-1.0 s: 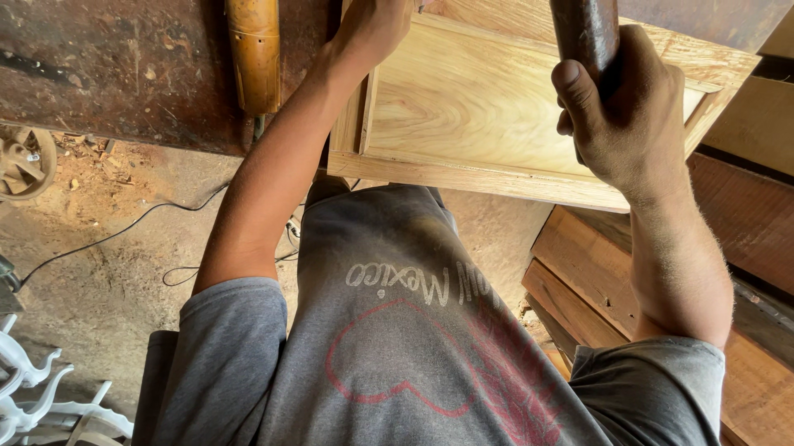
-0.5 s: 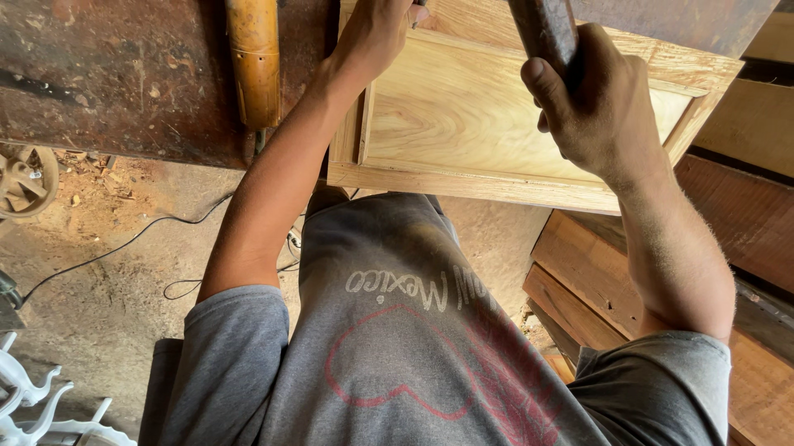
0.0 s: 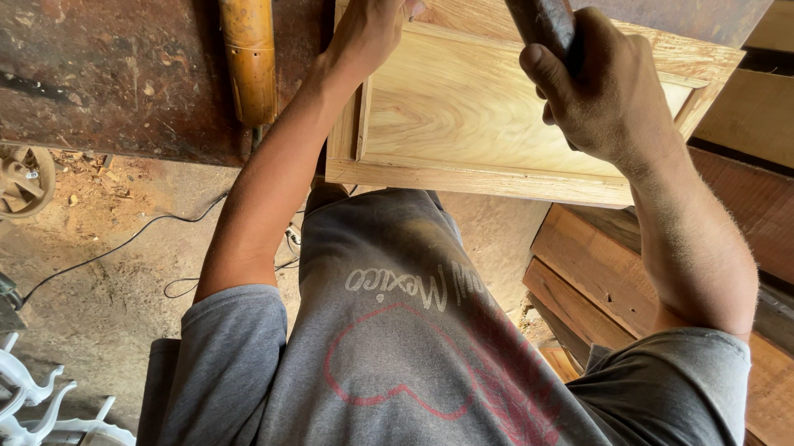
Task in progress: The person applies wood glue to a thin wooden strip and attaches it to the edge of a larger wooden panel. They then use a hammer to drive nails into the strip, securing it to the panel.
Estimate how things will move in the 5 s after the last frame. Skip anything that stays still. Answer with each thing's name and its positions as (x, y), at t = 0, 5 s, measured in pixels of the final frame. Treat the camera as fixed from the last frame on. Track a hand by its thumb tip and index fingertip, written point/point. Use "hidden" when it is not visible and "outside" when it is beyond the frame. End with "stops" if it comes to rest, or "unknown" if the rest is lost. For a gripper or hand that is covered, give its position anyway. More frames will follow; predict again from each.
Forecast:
claw hammer with wooden handle: (541, 17) (782, 90)
right hand: (533, 47)/(556, 42) (767, 112)/(762, 104)

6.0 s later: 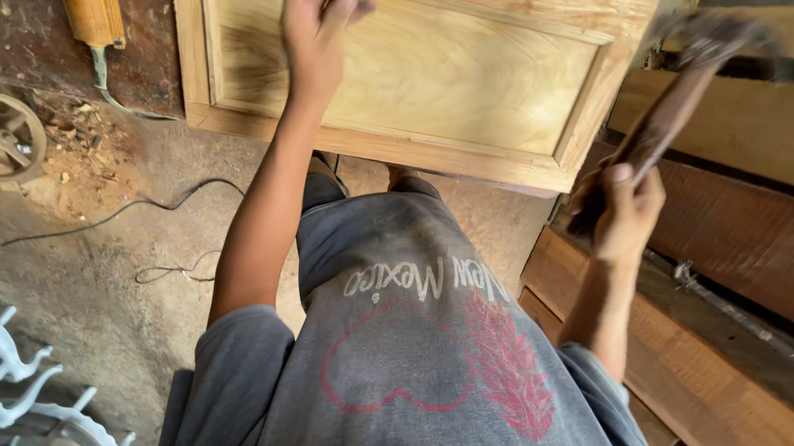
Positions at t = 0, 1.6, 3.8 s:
claw hammer with wooden handle: (666, 114) outside outside
right hand: (623, 161)/(611, 167) (771, 252)/(750, 245) outside

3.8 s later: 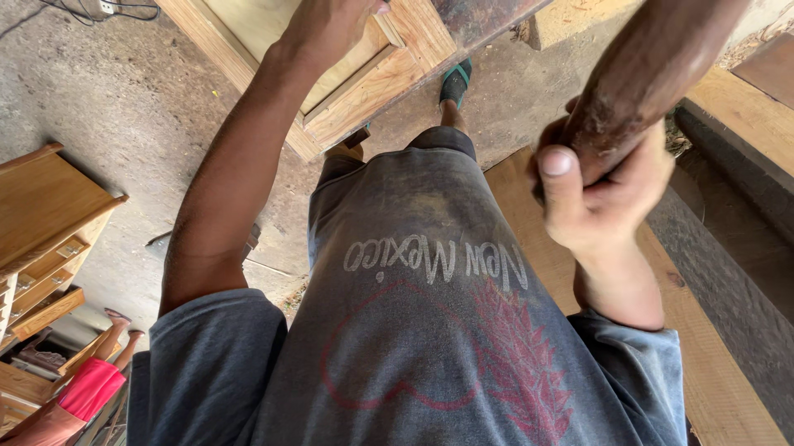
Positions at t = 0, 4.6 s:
claw hammer with wooden handle: (664, 52) (406, 237)
right hand: (536, 140)/(563, 113) (363, 264)/(381, 260)

